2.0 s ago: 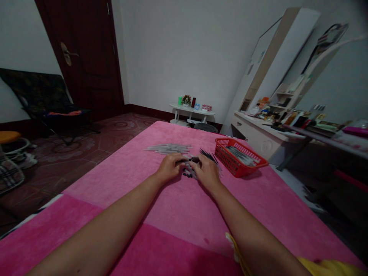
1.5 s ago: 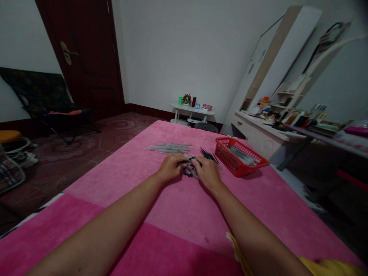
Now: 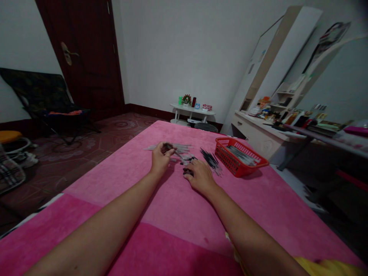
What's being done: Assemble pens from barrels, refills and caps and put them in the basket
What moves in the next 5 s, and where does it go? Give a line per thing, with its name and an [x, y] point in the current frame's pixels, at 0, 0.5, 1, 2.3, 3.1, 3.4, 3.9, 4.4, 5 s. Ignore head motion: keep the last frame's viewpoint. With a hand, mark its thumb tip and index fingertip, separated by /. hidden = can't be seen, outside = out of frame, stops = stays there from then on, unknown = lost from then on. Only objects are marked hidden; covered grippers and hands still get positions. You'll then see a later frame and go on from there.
translucent grey pen: [170, 150] [169, 150] [169, 151] [175, 153] [181, 156] [185, 154] [249, 150] [246, 152] hidden
clear pen cap: hidden [190, 167] [193, 162] [192, 159] [194, 161] [197, 158] hidden hidden hidden
left hand: [175, 150]/[172, 147] [173, 147]/[168, 147] [170, 145]/[167, 147] [174, 148]/[171, 150] [178, 151]/[170, 151] [180, 149]/[175, 149] [162, 153]/[164, 149] [164, 155]/[166, 152] [169, 158]/[172, 154]
right hand: [185, 174]/[185, 170] [188, 171]/[188, 168] [192, 165]/[190, 161] [192, 160]/[194, 159] [193, 162]/[197, 163] [198, 157]/[201, 158] [257, 151]/[259, 151] [252, 149]/[252, 148] [210, 169]/[210, 168]

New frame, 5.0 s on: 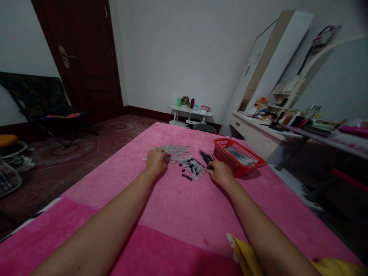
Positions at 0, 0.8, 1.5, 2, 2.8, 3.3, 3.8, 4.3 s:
translucent grey pen barrel: [163, 157] [171, 159] [174, 158] [176, 159] [173, 158] [175, 158] [180, 159] [180, 159]
small pen tip: hidden hidden hidden hidden [195, 170] [195, 165] [197, 162] [199, 160]
left hand: [168, 160]/[171, 156] [173, 163]/[175, 163] [170, 160]/[173, 158] [174, 162]/[178, 161] [170, 158]/[175, 155] [174, 160]/[177, 158] [178, 162]/[181, 161] [178, 162]/[181, 160]
right hand: [208, 170]/[208, 169] [211, 168]/[211, 168] [211, 165]/[208, 162] [207, 164]/[203, 161] [194, 175]/[192, 171] [195, 168]/[192, 167] [198, 164]/[197, 161] [199, 162]/[197, 158]

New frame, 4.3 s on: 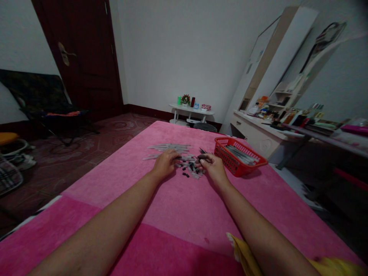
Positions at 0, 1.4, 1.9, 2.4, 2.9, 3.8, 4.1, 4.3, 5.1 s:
translucent grey pen barrel: [181, 158] [182, 159] [184, 158] [184, 158] [184, 158] [183, 158] [176, 151] [167, 144] [166, 148]
small pen tip: [200, 159] [198, 159] [199, 159] [198, 160] [199, 159] [198, 160] [187, 148] [161, 136] [157, 143]
left hand: [179, 160]/[181, 159] [181, 162]/[183, 160] [180, 163]/[184, 161] [180, 163]/[184, 161] [180, 164]/[184, 162] [180, 164]/[184, 163] [175, 154]/[178, 152] [175, 149]/[171, 148] [177, 150]/[172, 149]
right hand: [200, 161]/[198, 157] [198, 161]/[198, 158] [199, 158]/[200, 168] [198, 160]/[200, 167] [198, 159]/[201, 168] [197, 160]/[199, 170] [193, 162]/[194, 170] [191, 171]/[190, 170] [190, 168]/[192, 167]

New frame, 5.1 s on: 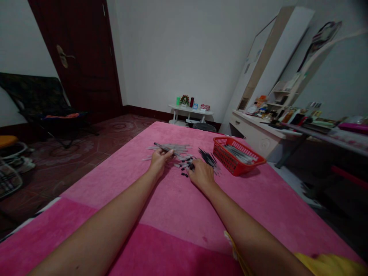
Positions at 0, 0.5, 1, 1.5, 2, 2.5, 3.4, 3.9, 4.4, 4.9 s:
translucent grey pen barrel: [165, 149] [166, 150] [168, 152] [169, 154] [175, 157] [178, 158] [248, 153] [246, 153] hidden hidden
small pen tip: [155, 143] [157, 144] [158, 146] [159, 149] [162, 152] [163, 151] hidden hidden hidden hidden
clear pen cap: [190, 166] [196, 161] [196, 157] [190, 160] [189, 161] [191, 164] hidden hidden hidden hidden
left hand: [176, 151]/[171, 150] [177, 152]/[172, 151] [178, 151]/[173, 151] [180, 153]/[176, 154] [184, 157]/[176, 156] [185, 159]/[176, 157] [168, 156]/[168, 153] [168, 159]/[169, 156] [167, 158]/[169, 156] [171, 160]/[172, 160]
right hand: [189, 168]/[191, 167] [197, 163]/[195, 157] [195, 156]/[197, 158] [191, 160]/[194, 160] [191, 162]/[193, 162] [191, 164]/[193, 164] [254, 155]/[258, 155] [252, 156]/[256, 155] [212, 158]/[209, 156] [196, 170]/[195, 164]

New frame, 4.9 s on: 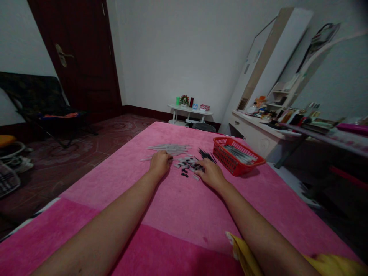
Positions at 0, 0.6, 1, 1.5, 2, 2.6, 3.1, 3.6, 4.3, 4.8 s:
translucent grey pen barrel: [169, 158] [170, 156] [173, 155] [178, 147] [177, 147] [179, 149] [182, 152] [176, 150] [180, 152] [180, 153]
black ink refill: hidden hidden hidden [204, 157] [198, 152] [194, 149] [192, 151] hidden hidden hidden
left hand: [171, 160]/[172, 160] [172, 160]/[172, 160] [171, 159]/[174, 157] [176, 149]/[178, 147] [176, 150]/[178, 149] [177, 153]/[181, 151] [179, 155]/[183, 154] [174, 149]/[176, 148] [180, 154]/[182, 153] [180, 154]/[182, 153]
right hand: [196, 171]/[195, 164] [181, 179]/[176, 166] [183, 174]/[180, 167] [206, 156]/[204, 156] [202, 154]/[200, 155] [201, 149]/[197, 150] [199, 146]/[196, 143] [194, 158]/[192, 156] [192, 153]/[190, 152] [192, 154]/[190, 152]

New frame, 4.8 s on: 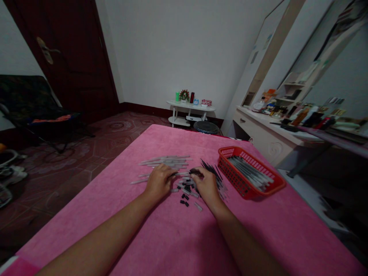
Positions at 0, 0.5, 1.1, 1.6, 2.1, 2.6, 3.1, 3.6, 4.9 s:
translucent grey pen barrel: [178, 175] [178, 175] [178, 176] [178, 176] [178, 176] [178, 176] [178, 176] [179, 176] [173, 154]
small pen tip: [190, 174] [191, 174] [191, 175] [190, 175] [191, 175] [190, 175] [190, 176] [191, 175] [160, 153]
left hand: [177, 176]/[180, 173] [178, 176]/[180, 173] [176, 177]/[180, 175] [176, 177]/[180, 175] [176, 177]/[180, 175] [176, 178]/[180, 177] [177, 178]/[181, 177] [176, 178]/[181, 176] [175, 151]/[173, 154]
right hand: [192, 175]/[190, 172] [193, 175]/[190, 172] [192, 173]/[191, 182] [191, 173]/[191, 177] [191, 173]/[191, 180] [191, 174]/[192, 180] [190, 176]/[192, 180] [192, 172]/[195, 186] [194, 165]/[192, 164]

